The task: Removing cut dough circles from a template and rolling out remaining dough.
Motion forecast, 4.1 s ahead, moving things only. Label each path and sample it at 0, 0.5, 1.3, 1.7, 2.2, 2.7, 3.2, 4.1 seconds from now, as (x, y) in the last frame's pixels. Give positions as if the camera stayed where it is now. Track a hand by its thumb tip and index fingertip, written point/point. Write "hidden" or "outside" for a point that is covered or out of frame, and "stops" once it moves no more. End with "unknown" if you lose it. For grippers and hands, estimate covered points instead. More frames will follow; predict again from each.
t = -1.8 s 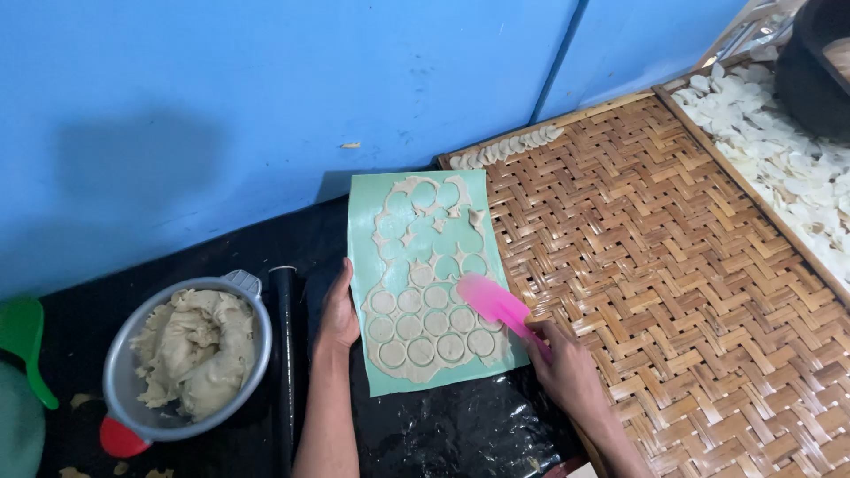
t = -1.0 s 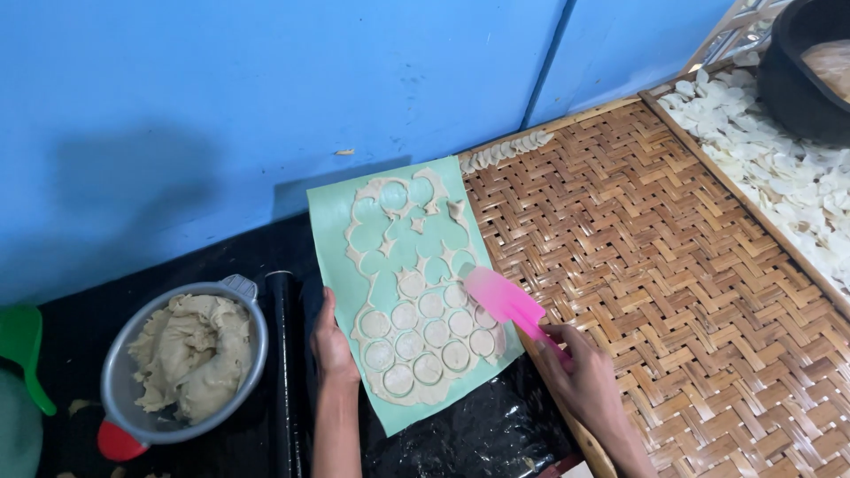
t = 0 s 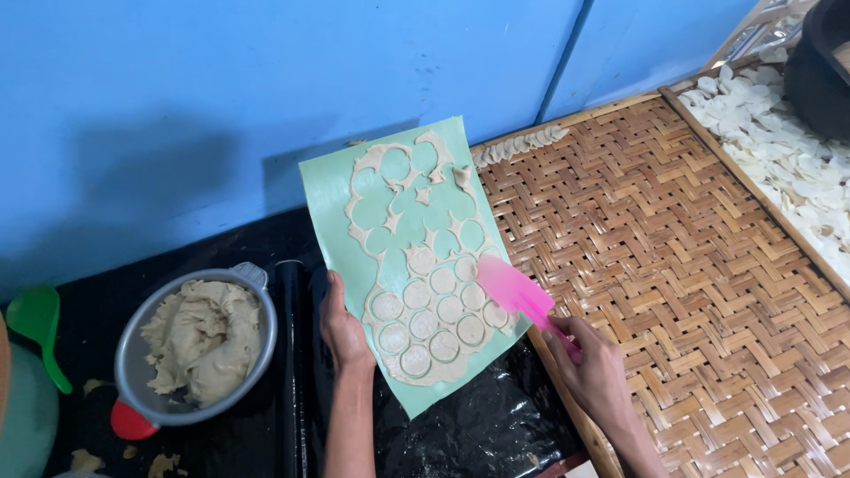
green plastic sheet: (414, 263) (420, 264) (447, 269) (457, 275) (459, 278) (465, 283) (482, 303) (449, 284)
pink spatula: (525, 296) (517, 290) (576, 210) (585, 155) (585, 152) (581, 167) (570, 256) (537, 258)
dough circle: (466, 270) (474, 264) (556, 166) (563, 121) (556, 126) stops
left hand: (329, 275)/(353, 254) (338, 274)/(359, 255) (369, 274)/(390, 260) (379, 275)/(398, 264) (378, 275)/(394, 268) (384, 279)/(403, 269) (434, 339)/(447, 327) (446, 345)/(450, 334)
right hand: (549, 333)/(555, 321) (544, 331)/(543, 328) (590, 243)/(584, 250) (590, 176)/(593, 182) (588, 171)/(597, 175) (594, 190)/(602, 190) (588, 286)/(596, 280) (557, 289)/(564, 282)

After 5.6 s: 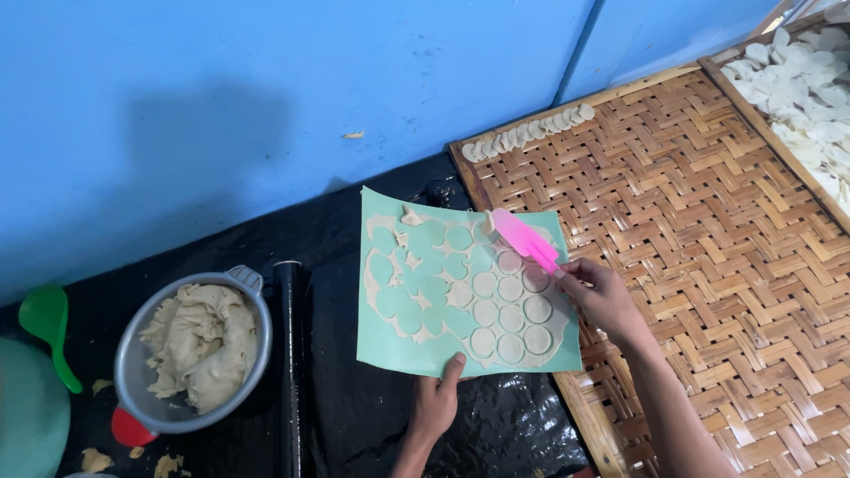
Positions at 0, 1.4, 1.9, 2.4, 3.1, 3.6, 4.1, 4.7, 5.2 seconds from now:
green plastic sheet: (465, 289) (462, 292) (465, 289) (457, 268) (462, 265) (460, 265) stops
pink spatula: (531, 244) (624, 131) (634, 137) (576, 236) (548, 227) (542, 229) (545, 214) (646, 128) (653, 124)
dough circle: (489, 222) (595, 104) (602, 112) stops
dough circle: (508, 227) (508, 227) (508, 227) (508, 227) (508, 227) (493, 217) (506, 192) (618, 98) (613, 108)
left hand: (459, 357)/(461, 344) (457, 358)/(456, 348) (459, 349)/(473, 346) (449, 332)/(462, 332) (447, 333)/(452, 326) stops
right hand: (559, 275)/(557, 277) (628, 154)/(635, 159) (644, 169)/(655, 163) (597, 269)/(607, 260) (568, 253)/(581, 250) (560, 254)/(571, 249) (572, 245)/(568, 251) (647, 154)/(657, 158) (651, 153)/(670, 146)

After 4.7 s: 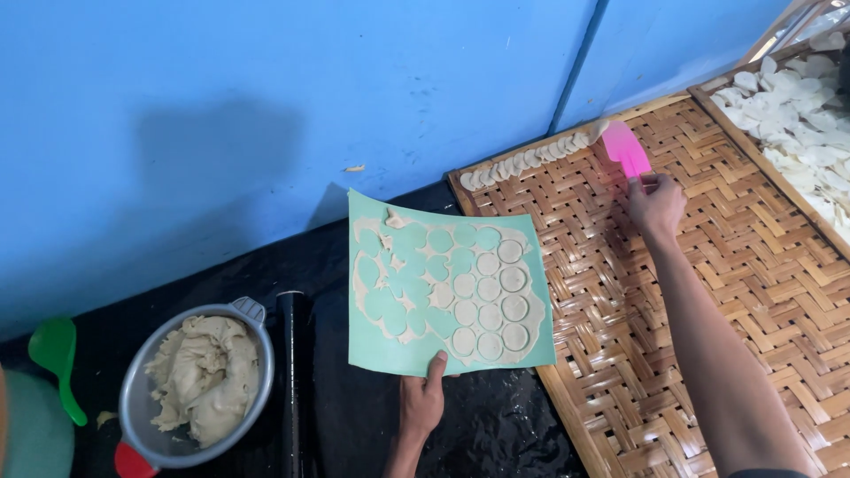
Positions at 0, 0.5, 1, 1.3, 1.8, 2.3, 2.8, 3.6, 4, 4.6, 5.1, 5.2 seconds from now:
pink spatula: (630, 154) (635, 151) (545, 253) (541, 269) (536, 271) (536, 271) (532, 273) (528, 277) (539, 244) (641, 150) (648, 146) (646, 144)
dough circle: (487, 263) (487, 263) (487, 263) (487, 263) (487, 263) (487, 263) (487, 263) (481, 269) (496, 227) (612, 121) (612, 126) (608, 128)
right hand: (632, 179)/(643, 182) (635, 178)/(653, 171) (572, 283)/(584, 276) (568, 301)/(581, 294) (559, 300)/(573, 297) (561, 296)/(572, 290) (561, 302)/(567, 288) (558, 301)/(563, 295) (572, 275)/(570, 280) (644, 176)/(654, 181) (651, 172)/(666, 167) (661, 176)/(670, 167)

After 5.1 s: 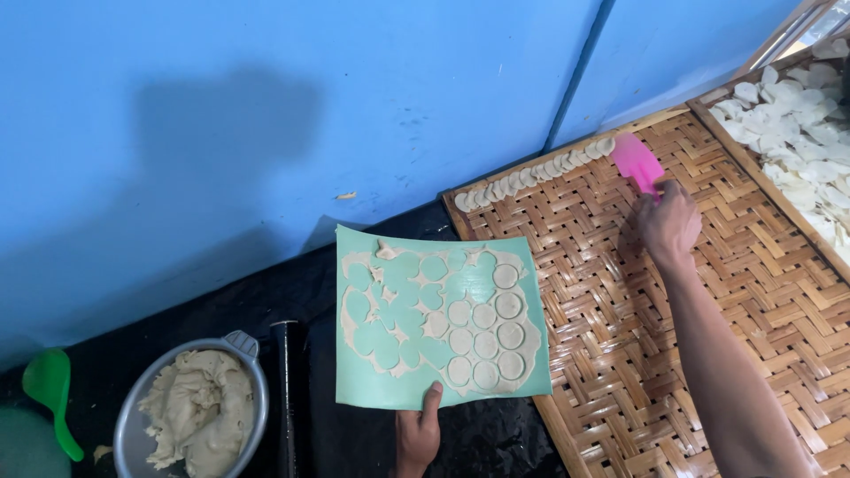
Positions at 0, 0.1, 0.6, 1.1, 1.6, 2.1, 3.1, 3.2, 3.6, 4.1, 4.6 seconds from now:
pink spatula: (641, 167) (640, 166) (557, 279) (552, 288) (543, 286) (539, 282) (649, 165) (651, 165) (659, 166) (561, 295) (561, 324)
dough circle: (506, 276) (506, 276) (506, 276) (506, 276) (499, 276) (499, 266) (618, 138) (618, 140) (609, 153) stops
left hand: (437, 387)/(439, 380) (435, 387)/(440, 382) (435, 387)/(437, 381) (435, 390)/(434, 379) (436, 390)/(437, 383) (436, 389)/(436, 378) (438, 390)/(444, 386) (438, 390)/(443, 384) (438, 388)/(443, 385) (445, 394)/(455, 388) (448, 394)/(457, 393)
right hand: (646, 194)/(661, 188) (655, 198)/(664, 188) (585, 314)/(595, 305) (577, 320)/(589, 310) (570, 313)/(579, 300) (574, 312)/(569, 311) (650, 191)/(660, 192) (652, 193)/(663, 192) (664, 202)/(673, 188) (588, 337)/(592, 323) (585, 364)/(593, 347)

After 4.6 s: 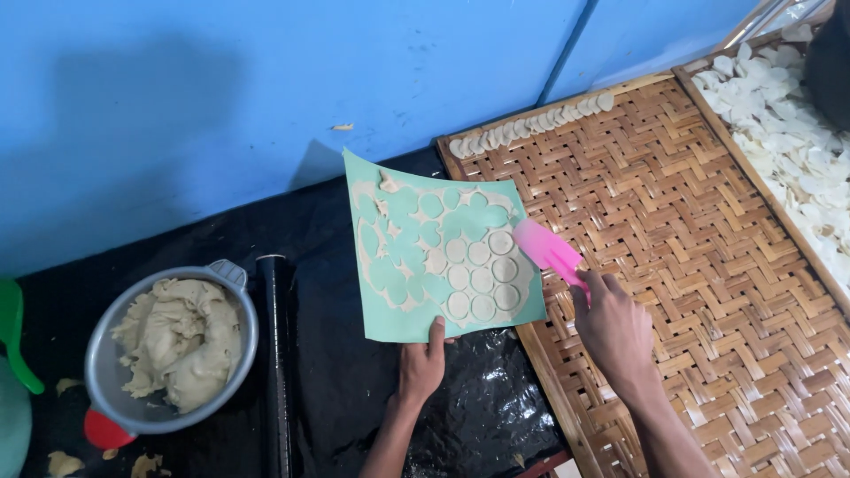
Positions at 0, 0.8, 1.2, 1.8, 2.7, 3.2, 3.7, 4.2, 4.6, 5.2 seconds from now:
pink spatula: (554, 254) (547, 254) (544, 255) (537, 253) (558, 232) (559, 250) (544, 236) (547, 254) (528, 260) (523, 264)
dough circle: (501, 242) (498, 242) (497, 243) (497, 236) (499, 233) (499, 233) (495, 230) (503, 228) stops
right hand: (574, 288)/(582, 275) (571, 284)/(578, 270) (573, 286)/(577, 280) (568, 282)/(563, 282) (588, 263)/(578, 263) (579, 279)/(591, 270) (565, 266)/(575, 255) (573, 282)/(582, 273) (552, 287)/(564, 278) (554, 291)/(557, 280)

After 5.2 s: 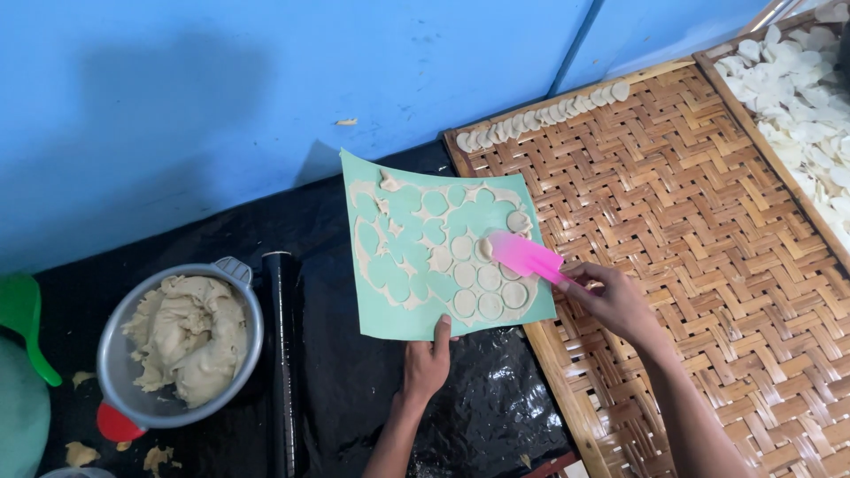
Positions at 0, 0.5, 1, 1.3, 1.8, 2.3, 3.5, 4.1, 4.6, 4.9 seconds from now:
green plastic sheet: (446, 252) (442, 253) (444, 253) (443, 255) (444, 253) (422, 259) (412, 265) stops
pink spatula: (531, 259) (568, 220) (671, 121) (669, 101) (688, 112) (508, 250) (489, 241) (503, 163) (511, 158) (465, 235)
dough circle: (487, 248) (527, 191) (649, 87) (644, 68) (620, 88) stops
dough circle: (462, 248) (462, 248) (462, 248) (462, 248) (462, 248) (462, 248) (444, 224) (463, 145) stops
left hand: (446, 321)/(453, 324) (445, 321)/(451, 319) (449, 319)/(453, 319) (449, 318)/(456, 320) (446, 319)/(451, 318) (420, 325)/(428, 316) (418, 328)/(431, 330) stops
right hand: (563, 287)/(566, 276) (593, 255)/(584, 254) (671, 153)/(675, 156) (669, 127)/(676, 131) (690, 149)/(700, 140) (541, 278)/(545, 264) (520, 277)/(516, 272) (522, 191)/(529, 186) (533, 188)/(539, 176) (498, 261)/(495, 247)

